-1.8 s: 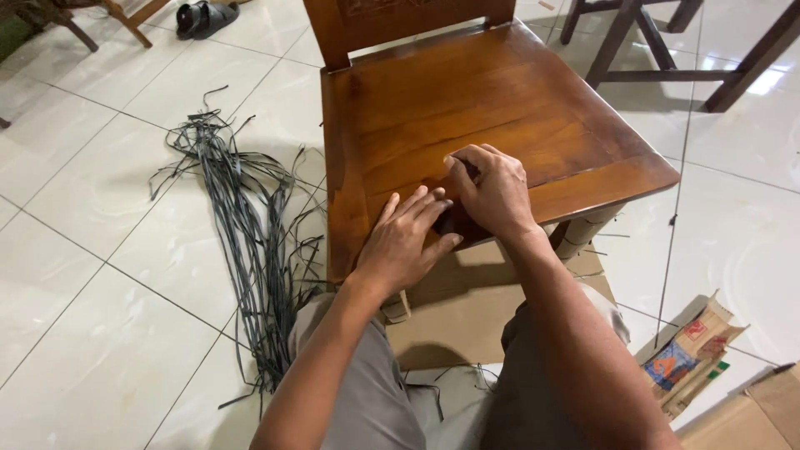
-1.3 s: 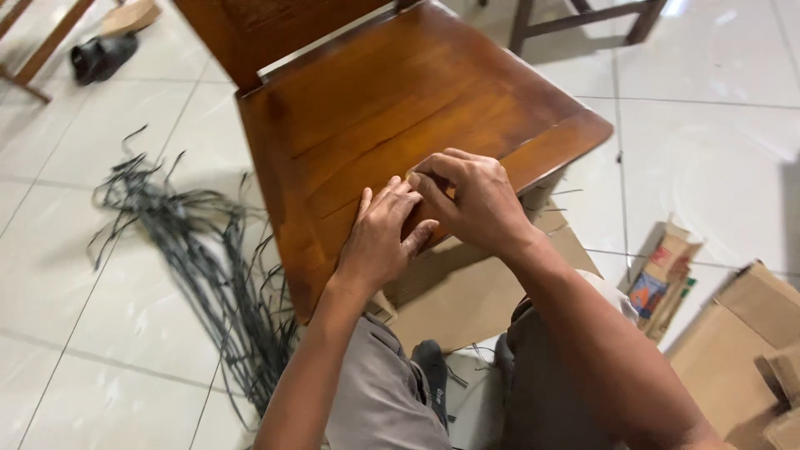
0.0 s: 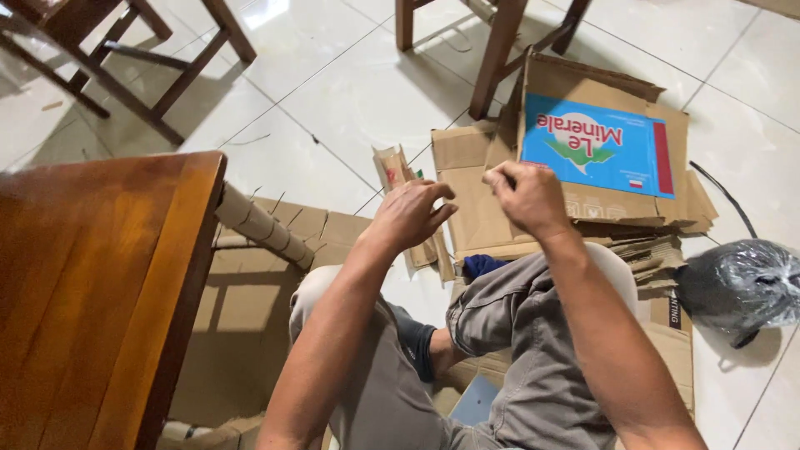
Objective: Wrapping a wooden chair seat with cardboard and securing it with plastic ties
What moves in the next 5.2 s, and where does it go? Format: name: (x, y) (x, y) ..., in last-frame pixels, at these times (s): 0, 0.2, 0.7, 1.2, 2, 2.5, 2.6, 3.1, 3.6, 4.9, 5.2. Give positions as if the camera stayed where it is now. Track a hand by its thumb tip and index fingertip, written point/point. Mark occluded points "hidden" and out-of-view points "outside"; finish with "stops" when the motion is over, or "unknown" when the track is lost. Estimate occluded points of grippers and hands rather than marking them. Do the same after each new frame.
folded cardboard sheet with blue label: (598, 148) (598, 148) (598, 148) (594, 150) (524, 136) (556, 136) (542, 158) (512, 135) (348, 136) outside outside
left hand: (449, 207)/(448, 202) (440, 218)/(440, 215) (439, 227)/(441, 223) (430, 224)/(432, 220) (430, 187)/(439, 175) (473, 196)/(496, 181) (472, 228)/(491, 194) (406, 189)/(400, 184) (271, 245)/(228, 224) outside outside
right hand: (493, 175)/(492, 179) (480, 200)/(479, 201) (478, 215)/(482, 206) (502, 226)/(499, 226) (455, 204)/(439, 207) (502, 187)/(493, 189) (501, 192)/(500, 200) (459, 225)/(465, 215) (401, 249)/(389, 241) (173, 367)/(184, 383) (182, 317)/(192, 336)

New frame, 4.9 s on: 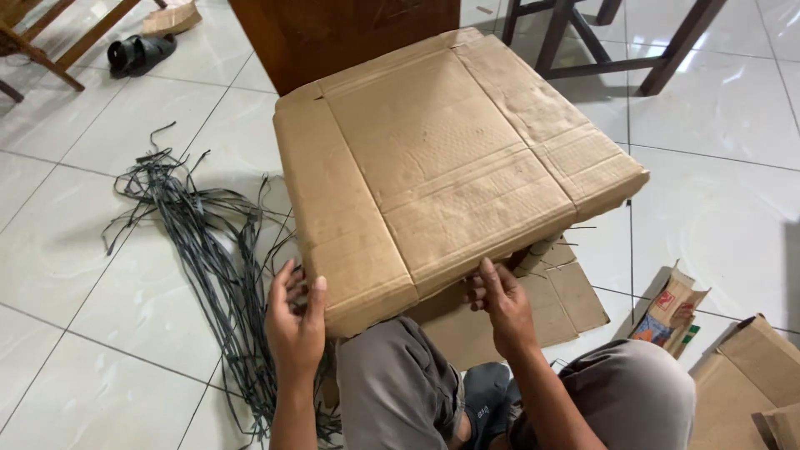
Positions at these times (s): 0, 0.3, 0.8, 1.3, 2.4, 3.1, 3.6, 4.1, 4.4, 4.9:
folded cardboard sheet with blue label: (444, 169) (447, 162) (449, 166) (452, 163) (442, 157) (455, 152) (453, 145) (345, 262) stops
left hand: (324, 284)/(295, 262) (325, 246)/(295, 226) (322, 262)/(287, 241) (408, 267)/(397, 235) (431, 253)/(458, 213) (453, 264)/(463, 207) (469, 263)/(457, 209) (342, 252)/(340, 253) (227, 315)/(233, 313) (223, 422)/(226, 423)
right hand: (489, 265)/(474, 279) (518, 240)/(503, 255) (502, 248)/(493, 268) (512, 256)/(521, 278) (520, 230)/(516, 196) (492, 232)/(482, 211) (479, 230)/(466, 218) (389, 278)/(382, 272) (302, 340)/(299, 336) (249, 376)/(254, 368)

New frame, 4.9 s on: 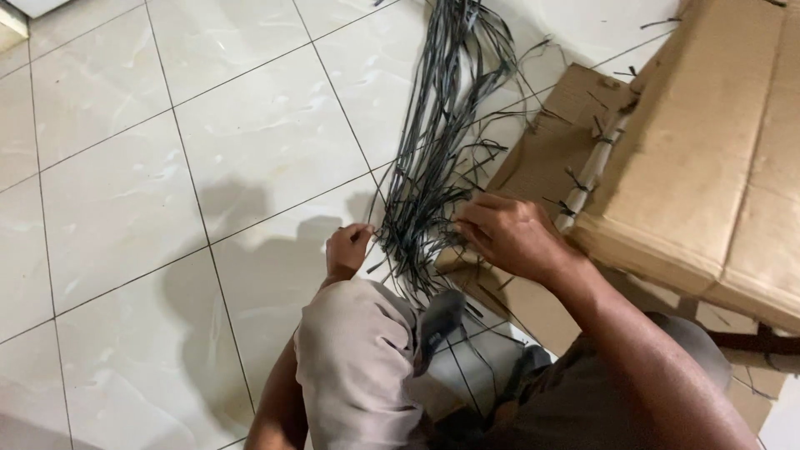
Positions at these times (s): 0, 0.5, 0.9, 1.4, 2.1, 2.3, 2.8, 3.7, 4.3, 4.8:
left hand: (372, 229)/(371, 231) (384, 236)/(386, 231) (391, 233)/(390, 225) (376, 221)/(372, 217) (357, 238)/(348, 235) (378, 226)/(379, 219) (393, 222)/(392, 213) (378, 205)/(374, 200) (375, 187)/(370, 189) (406, 202)/(395, 203)
right hand: (462, 225)/(466, 222) (454, 261)/(453, 258) (473, 278)/(467, 269) (476, 277)/(466, 270) (478, 279)/(468, 269) (478, 280)/(469, 271) (481, 283)/(475, 275) (480, 284)/(479, 275) (476, 279)/(475, 274) (409, 240)/(419, 214)

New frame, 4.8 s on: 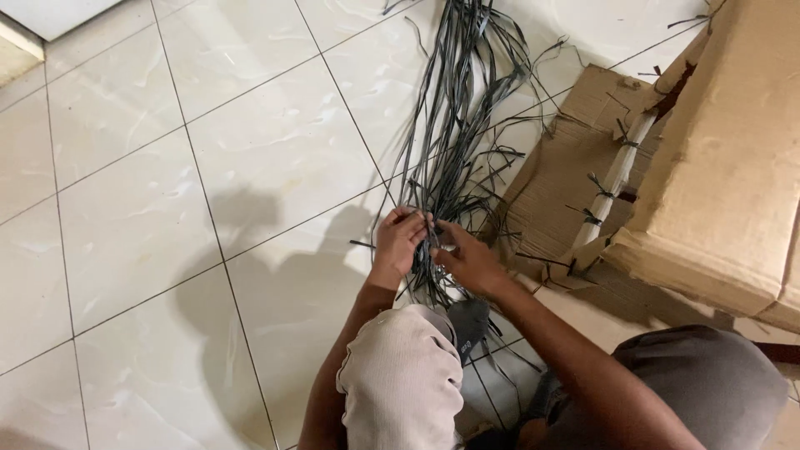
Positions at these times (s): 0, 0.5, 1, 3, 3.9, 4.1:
black plastic tie: (428, 228) (430, 239) (454, 265) (639, 353) (680, 381) (759, 402)
left hand: (424, 211)/(412, 212) (398, 206)/(389, 206) (438, 211)/(452, 222) (584, 197)/(580, 180) (522, 190)/(524, 179) (522, 216)/(530, 203)
right hand: (430, 250)/(439, 222) (469, 251)/(455, 260) (470, 300)/(460, 298) (732, 316)/(702, 276) (705, 335)/(703, 313) (794, 371)/(793, 360)

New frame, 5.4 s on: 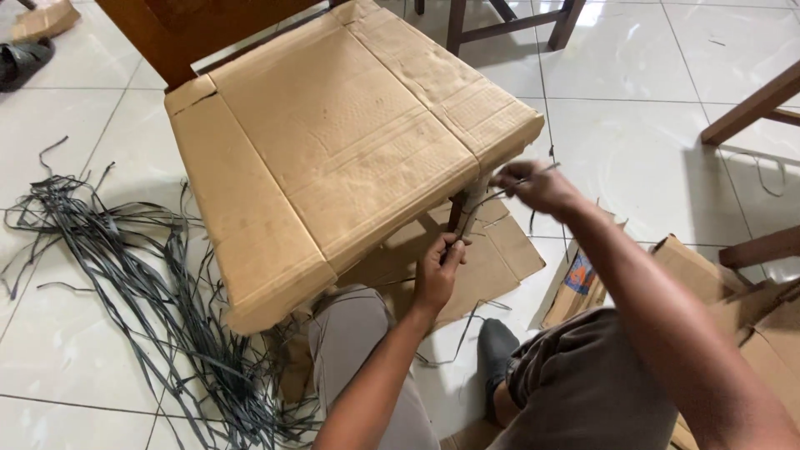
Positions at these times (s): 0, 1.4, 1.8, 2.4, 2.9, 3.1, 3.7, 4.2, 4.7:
black plastic tie: (481, 204) (488, 215) (504, 182) (539, 114) (543, 79) (314, 233) (547, 79) (286, 168) (276, 262)
left hand: (460, 242)/(467, 245) (416, 226)/(413, 235) (411, 245)/(412, 255) (404, 302)/(408, 303) (210, 275)/(233, 265) (288, 269)/(282, 258) (181, 253)/(209, 254) (256, 158)/(271, 159) (447, 133)/(443, 114)
right hand: (491, 184)/(493, 186) (512, 157)/(504, 153) (520, 143)/(513, 131) (562, 109)/(546, 106) (509, 105)/(509, 107) (514, 93)/(514, 101) (517, 97)/(510, 98) (513, 104)/(508, 98) (504, 106)/(499, 101)

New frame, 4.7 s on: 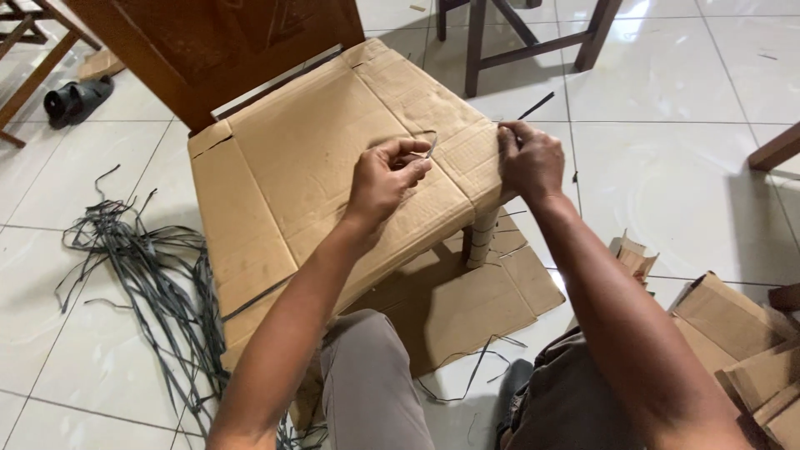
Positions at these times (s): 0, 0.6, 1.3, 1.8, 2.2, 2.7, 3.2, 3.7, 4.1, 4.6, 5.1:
black plastic tie: (269, 291) (317, 248) (323, 251) (323, 251) (322, 249) (326, 240) (324, 243) (320, 255) stops
left hand: (432, 168)/(429, 149) (481, 130)/(487, 120) (481, 131)/(491, 122) (484, 131)/(490, 110) (484, 134)/(489, 106) (477, 133)/(487, 102) (493, 131)/(499, 118) (492, 122)/(499, 115) (474, 133)/(485, 127) (480, 140)/(485, 136) (490, 136)/(491, 131)
right hand: (501, 133)/(497, 127) (501, 134)/(503, 119) (503, 124)/(508, 122) (500, 133)/(494, 127) (499, 125)/(493, 117) (491, 130)/(492, 128) (495, 117)/(490, 134) (496, 110)/(496, 125) (499, 131)/(500, 127) stops

